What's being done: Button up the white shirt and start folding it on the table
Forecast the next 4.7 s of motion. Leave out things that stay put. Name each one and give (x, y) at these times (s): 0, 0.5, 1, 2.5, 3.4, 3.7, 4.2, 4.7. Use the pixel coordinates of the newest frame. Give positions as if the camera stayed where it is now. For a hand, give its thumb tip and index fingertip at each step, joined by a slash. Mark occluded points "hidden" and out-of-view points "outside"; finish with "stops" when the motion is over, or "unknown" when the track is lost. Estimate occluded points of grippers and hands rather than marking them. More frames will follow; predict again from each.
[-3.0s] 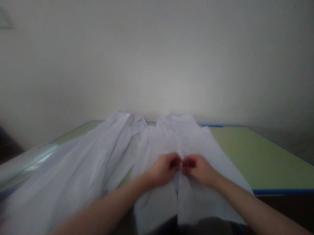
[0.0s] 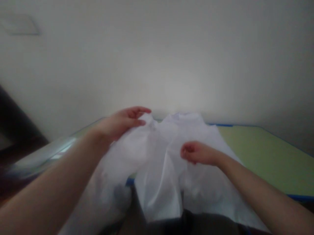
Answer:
white button-up shirt: (181, 170) (188, 166) (191, 160) (187, 156) (188, 156) (188, 157) stops
left hand: (146, 124)/(151, 113) (185, 135)/(194, 124) (192, 125)/(187, 130) (186, 129)/(188, 125) (188, 132)/(189, 134) (188, 131)/(188, 135) (188, 130)/(187, 133) (190, 131)/(192, 134)
right hand: (181, 158)/(182, 159) (194, 141)/(189, 134) (200, 119)/(192, 127) (192, 133)/(192, 132) (191, 132)/(189, 127) (192, 134)/(188, 131) (192, 133)/(189, 132) (194, 131)/(192, 131)

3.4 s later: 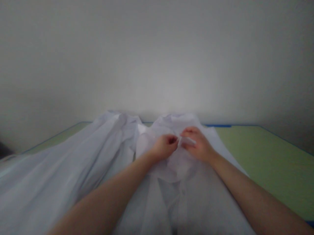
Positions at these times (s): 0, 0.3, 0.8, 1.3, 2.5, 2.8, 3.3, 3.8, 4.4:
white button-up shirt: (181, 178) (181, 178) (182, 177) (184, 177) (185, 176) (186, 176) (187, 175) stops
left hand: (179, 143)/(180, 145) (180, 142)/(180, 146) (180, 140)/(178, 144) (182, 143)/(184, 146) (185, 142)/(186, 146) (186, 144)/(189, 146) (188, 143)/(188, 145) (188, 144)/(188, 144) (191, 144)/(192, 138)
right hand: (183, 145)/(180, 138) (184, 146)/(179, 143) (184, 146)/(181, 144) (187, 143)/(185, 142) (189, 143)/(187, 142) (189, 143)/(188, 143) (190, 145)/(190, 145) (192, 144)/(195, 147) (193, 141)/(191, 141)

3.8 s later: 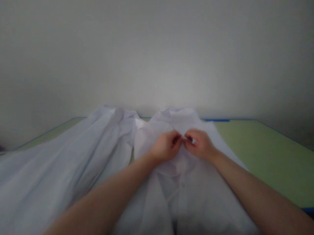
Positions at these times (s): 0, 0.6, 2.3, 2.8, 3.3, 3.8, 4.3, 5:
white button-up shirt: (181, 172) (181, 172) (196, 172) (196, 171) (197, 171) (199, 170) (197, 166) (197, 169)
left hand: (181, 141)/(182, 142) (185, 141)/(185, 135) (192, 134)/(194, 134) (195, 131)/(196, 132) (196, 133)/(195, 136) (209, 128)/(210, 127) (204, 121)/(204, 128) (183, 114)/(189, 116)
right hand: (185, 142)/(188, 144) (186, 138)/(184, 139) (225, 157)/(222, 151) (225, 148)/(221, 140) (231, 122)/(228, 126) (227, 149)/(220, 135) (259, 141)/(260, 142) (206, 117)/(200, 103)

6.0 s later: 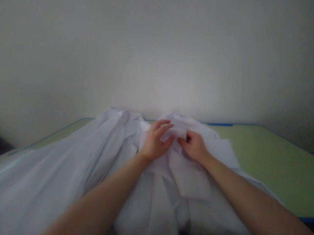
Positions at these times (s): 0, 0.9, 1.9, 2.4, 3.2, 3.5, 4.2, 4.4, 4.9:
white button-up shirt: (183, 176) (185, 177) (186, 176) (187, 177) (189, 177) stops
left hand: (173, 138)/(173, 125) (168, 145)/(170, 144) (178, 138)/(179, 141) (179, 139)/(180, 139) (179, 141)/(183, 139) (179, 141)/(183, 139) (180, 141)/(184, 140) (181, 142)/(184, 141) (183, 141)/(186, 137)
right hand: (179, 140)/(181, 141) (179, 138)/(181, 140) (180, 139)/(180, 142) (182, 139)/(182, 142) (185, 143)/(182, 144) (186, 143)/(182, 141) (187, 144)/(184, 142) (184, 143)/(185, 143) (186, 140)/(186, 141)

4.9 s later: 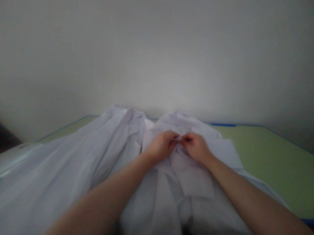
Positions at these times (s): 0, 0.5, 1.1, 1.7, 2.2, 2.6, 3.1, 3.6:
left hand: (177, 142)/(180, 138) (179, 141)/(182, 139) (182, 139)/(184, 140) (178, 138)/(182, 132) (176, 140)/(180, 136) (178, 138)/(177, 138) (189, 132)/(188, 133) (175, 127)/(178, 127)
right hand: (180, 141)/(180, 142) (185, 138)/(185, 139) (185, 140)/(184, 138) (179, 147)/(181, 134) (191, 141)/(187, 127) (185, 145)/(180, 135) (193, 126)/(191, 127) (200, 142)/(194, 127)

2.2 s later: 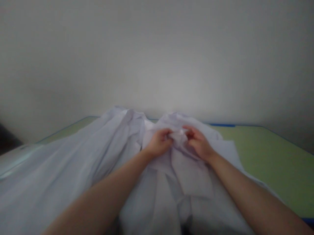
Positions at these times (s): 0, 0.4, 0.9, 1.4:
left hand: (172, 141)/(176, 137) (174, 139)/(173, 139) (184, 132)/(184, 134) (171, 128)/(174, 128)
right hand: (187, 142)/(183, 128) (181, 146)/(176, 136) (188, 127)/(186, 128) (196, 143)/(190, 128)

